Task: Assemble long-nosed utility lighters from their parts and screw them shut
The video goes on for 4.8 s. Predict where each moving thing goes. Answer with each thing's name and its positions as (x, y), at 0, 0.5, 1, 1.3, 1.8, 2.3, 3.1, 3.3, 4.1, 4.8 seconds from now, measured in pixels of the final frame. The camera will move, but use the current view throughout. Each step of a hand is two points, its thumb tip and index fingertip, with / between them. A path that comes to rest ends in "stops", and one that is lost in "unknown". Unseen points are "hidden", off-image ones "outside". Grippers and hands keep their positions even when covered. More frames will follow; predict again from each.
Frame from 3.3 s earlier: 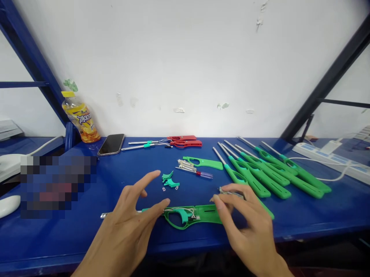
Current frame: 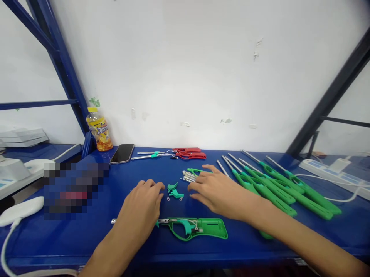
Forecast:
clear fuel cartridge: (188, 178) (188, 178) (190, 174) (195, 173) (206, 177) (207, 180) (207, 180) (208, 178) (197, 186) (214, 184)
small metal valve lever: (168, 199) hidden hidden hidden (186, 175) (187, 176) (188, 177) (186, 179) (182, 181) (189, 180)
left hand: (157, 192)/(163, 191) (166, 198)/(167, 196) (161, 193)/(163, 197) (169, 180)/(174, 183) (181, 174)/(188, 173) (182, 176)/(186, 176) (181, 176)/(186, 173) (177, 175)/(179, 183) (162, 195)/(167, 199) (182, 176)/(184, 172)
right hand: (195, 194)/(196, 195) (200, 175)/(201, 177) (190, 176)/(192, 171) (200, 175)/(200, 171) (193, 184)/(192, 181) (194, 186)/(194, 182) (194, 186)/(193, 183) (194, 185)/(191, 180) (187, 186)/(182, 183) (192, 186)/(185, 185)

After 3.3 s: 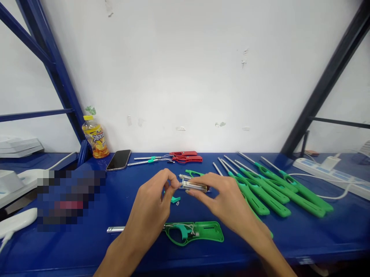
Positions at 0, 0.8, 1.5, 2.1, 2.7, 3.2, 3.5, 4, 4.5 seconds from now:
green long-nosed lighter body: (179, 232) (179, 232) (179, 232) (184, 231) (184, 231) (182, 239) (182, 236) (179, 239) (179, 234)
clear fuel cartridge: (194, 185) (186, 192) (196, 190) (206, 214) (201, 239) (202, 240) (200, 230) (199, 244) (198, 238)
left hand: (172, 182)/(174, 190) (157, 202)/(161, 207) (176, 182)/(178, 178) (180, 232)/(190, 222) (180, 232)/(188, 226) (179, 223)/(184, 226) (177, 223)/(184, 227) (173, 217)/(179, 223) (174, 221)/(183, 219)
right hand: (189, 191)/(186, 186) (182, 192)/(176, 189) (187, 192)/(179, 191) (201, 222)/(201, 221) (199, 221)/(198, 232) (200, 223)/(195, 238) (188, 232)/(194, 232) (197, 235)/(194, 249) (196, 234)/(195, 246)

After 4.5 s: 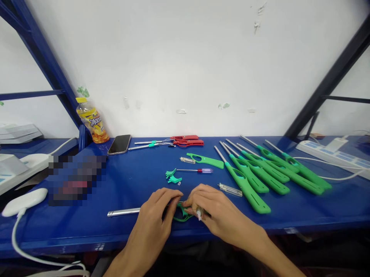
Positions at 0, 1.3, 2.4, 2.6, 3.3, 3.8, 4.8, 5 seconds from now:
clear fuel cartridge: (199, 213) (202, 214) (201, 197) (201, 197) (198, 199) stops
right hand: (196, 210)/(196, 220) (191, 210)/(203, 218) (201, 201)/(188, 188) (200, 202)/(187, 189) (198, 204)/(185, 193) (198, 207)/(184, 195) (192, 204)/(190, 197) (193, 205)/(190, 201)

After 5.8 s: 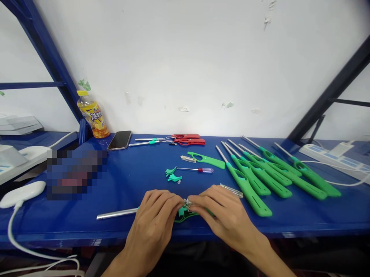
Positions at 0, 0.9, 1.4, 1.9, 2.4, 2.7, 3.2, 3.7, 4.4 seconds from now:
left hand: (177, 202)/(184, 205) (176, 202)/(184, 202) (177, 203)/(186, 206) (178, 203)/(187, 205) (168, 205)/(177, 197) (150, 205)/(163, 203) (154, 205)/(163, 211) (148, 207)/(164, 206) (165, 207)/(170, 192)
right hand: (192, 206)/(190, 203) (193, 203)/(191, 201) (194, 207)/(191, 202) (193, 207)/(189, 203) (195, 202)/(190, 194) (196, 203)/(192, 200) stops

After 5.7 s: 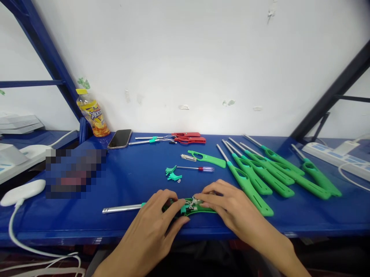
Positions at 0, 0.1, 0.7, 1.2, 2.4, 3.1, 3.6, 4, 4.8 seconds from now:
green handle cover half: (208, 159) (208, 159) (208, 159) (208, 159) (208, 159) (208, 159) (208, 158) (211, 150) (188, 205)
left hand: (183, 213)/(189, 203) (183, 213)/(189, 202) (184, 214)/(193, 205) (184, 215)/(193, 207) (184, 214)/(194, 206) (182, 214)/(191, 201) (163, 205)/(178, 201) (152, 196)/(163, 191) (159, 200)/(168, 199)
right hand: (207, 202)/(191, 199) (209, 202)/(192, 199) (212, 200)/(192, 198) (209, 204)/(191, 199) (207, 192)/(194, 188) (217, 164)/(209, 162) (216, 161)/(207, 156) (218, 157)/(211, 148) (204, 213)/(194, 205)

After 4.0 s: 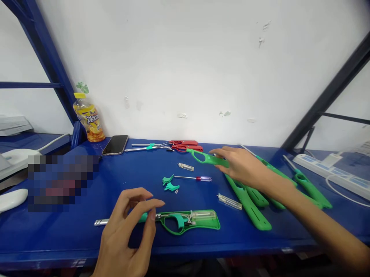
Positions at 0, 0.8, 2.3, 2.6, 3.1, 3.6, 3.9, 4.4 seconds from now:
green long-nosed lighter body: (175, 222) (172, 221) (182, 220) (184, 220) (186, 221) (186, 227) (189, 228) (189, 220)
green handle cover half: (209, 159) (187, 219) (198, 222) (201, 221) (205, 223) (207, 230) (213, 232) (211, 223)
left hand: (149, 208)/(162, 202) (156, 213)/(165, 211) (152, 214)/(163, 212) (139, 219)/(171, 206) (157, 215)/(170, 200) (150, 223)/(174, 212) (152, 226)/(175, 214) (161, 213)/(180, 203)
right hand: (216, 167)/(209, 156) (202, 226)/(192, 218) (203, 226)/(193, 210) (205, 227)/(193, 210) (205, 230)/(196, 209) (205, 236)/(192, 217) (207, 235)/(194, 215) (203, 232)/(197, 213)

